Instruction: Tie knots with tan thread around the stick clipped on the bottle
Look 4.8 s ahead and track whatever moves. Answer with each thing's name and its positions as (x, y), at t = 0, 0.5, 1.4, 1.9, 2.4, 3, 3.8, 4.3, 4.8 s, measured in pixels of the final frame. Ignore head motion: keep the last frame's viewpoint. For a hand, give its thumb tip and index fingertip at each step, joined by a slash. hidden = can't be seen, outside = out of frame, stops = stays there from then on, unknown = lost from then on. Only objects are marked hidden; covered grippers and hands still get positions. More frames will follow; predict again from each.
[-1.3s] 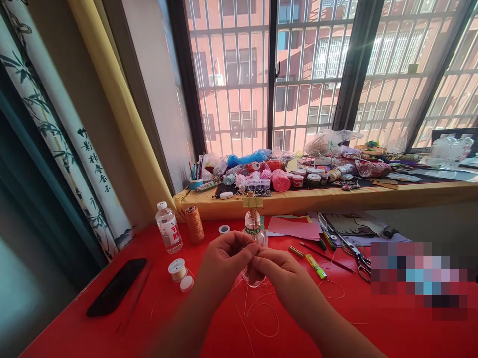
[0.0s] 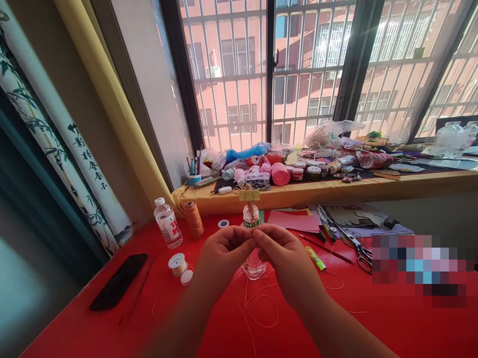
tan thread: (253, 239) (254, 238) (256, 239) (255, 238) (252, 239) (252, 237) (247, 238) (255, 224) (254, 227)
left hand: (263, 237)/(255, 240) (263, 236)/(258, 240) (261, 238)/(256, 240) (257, 234)/(251, 238) (254, 231)/(245, 229) (249, 229)/(254, 229) (235, 211)/(225, 202) (244, 167)/(236, 167) (241, 153)/(235, 155)
right hand: (253, 228)/(252, 233) (252, 224)/(255, 226) (256, 228)/(262, 231) (253, 236)/(254, 239) (251, 239)/(259, 241) (255, 234)/(259, 237) (254, 236)/(258, 244) (261, 239)/(263, 244) (256, 245)/(262, 250)

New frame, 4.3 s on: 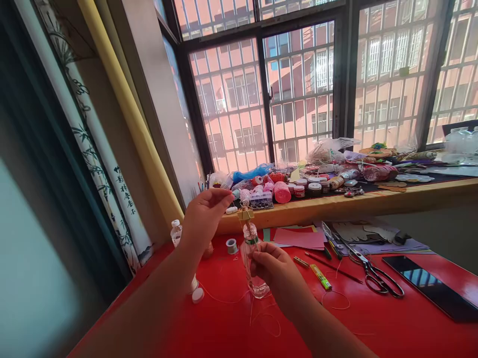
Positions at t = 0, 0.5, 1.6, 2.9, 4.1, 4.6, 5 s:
tan thread: (245, 239) (245, 241) (248, 262) (248, 237) (247, 237) (248, 236) (250, 235)
left hand: (234, 194)/(230, 194) (233, 183)/(230, 184) (216, 240)/(218, 243) (244, 236)/(249, 237) (240, 236)/(245, 241) (237, 235)/(243, 239) (230, 238)/(232, 246)
right hand: (250, 251)/(254, 256) (248, 257)/(254, 261) (248, 254)/(255, 260) (254, 236)/(249, 237) (249, 233)/(254, 239) (254, 231)/(258, 235) (262, 230)/(264, 236)

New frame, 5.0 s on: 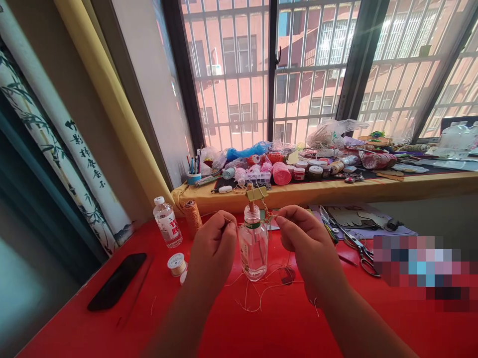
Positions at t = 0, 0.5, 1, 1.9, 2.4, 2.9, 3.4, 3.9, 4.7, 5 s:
tan thread: (260, 221) (260, 223) (265, 224) (260, 223) (261, 223) (262, 221) (260, 223) (255, 222) (255, 225) (251, 226)
left hand: (233, 223)/(235, 234) (242, 226)/(246, 222) (252, 241)/(256, 209) (259, 209)/(248, 227) (248, 223)/(247, 223) (246, 221)/(250, 219) (239, 206)/(243, 212) (247, 208)/(249, 215) (248, 209)/(238, 224) (246, 215)/(234, 214)
right hand: (277, 215)/(278, 222) (272, 219)/(273, 227) (271, 220)/(272, 226) (264, 219)/(262, 230) (265, 218)/(267, 227) (272, 215)/(271, 225) (285, 222)/(288, 231) (262, 220)/(261, 225) (258, 224)/(261, 229) (253, 222)/(254, 222)

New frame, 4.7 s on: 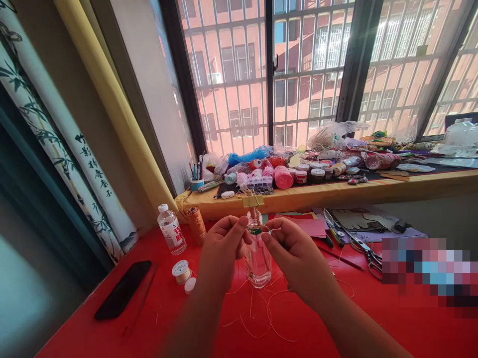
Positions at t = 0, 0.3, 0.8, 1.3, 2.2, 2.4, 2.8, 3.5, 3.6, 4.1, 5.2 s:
tan thread: (257, 231) (253, 232) (248, 225) (254, 228) (259, 227) (261, 225) (260, 231) (255, 230) stops
left hand: (250, 216)/(240, 230) (248, 221)/(236, 220) (247, 214)/(241, 223) (257, 230)/(255, 226) (248, 230)/(254, 228) (248, 228)/(255, 224) (248, 227)/(254, 230) (246, 222)/(250, 228) (246, 226)/(250, 230) (252, 231)/(255, 233) (247, 227)/(251, 232)
right hand: (260, 230)/(263, 235) (255, 228)/(256, 228) (250, 220)/(251, 228) (257, 218)/(261, 234) (262, 220)/(266, 231) (267, 217)/(271, 228) (262, 228)/(263, 235) (258, 230)/(257, 235) stops

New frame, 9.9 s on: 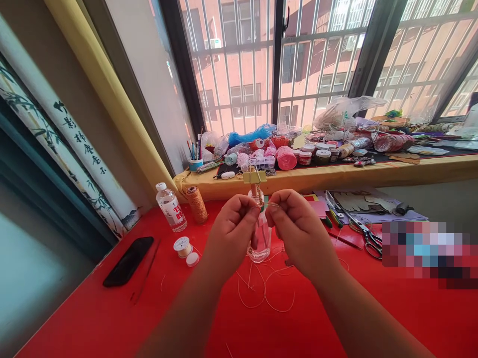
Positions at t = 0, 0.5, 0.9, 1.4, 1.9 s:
left hand: (262, 206)/(256, 212) (260, 214)/(258, 219) (253, 207)/(252, 212) (251, 208)/(252, 214) (248, 200)/(251, 202)
right hand: (267, 205)/(271, 208) (261, 209)/(269, 219) (267, 207)/(275, 221) (271, 207)/(277, 220) (259, 206)/(256, 209)

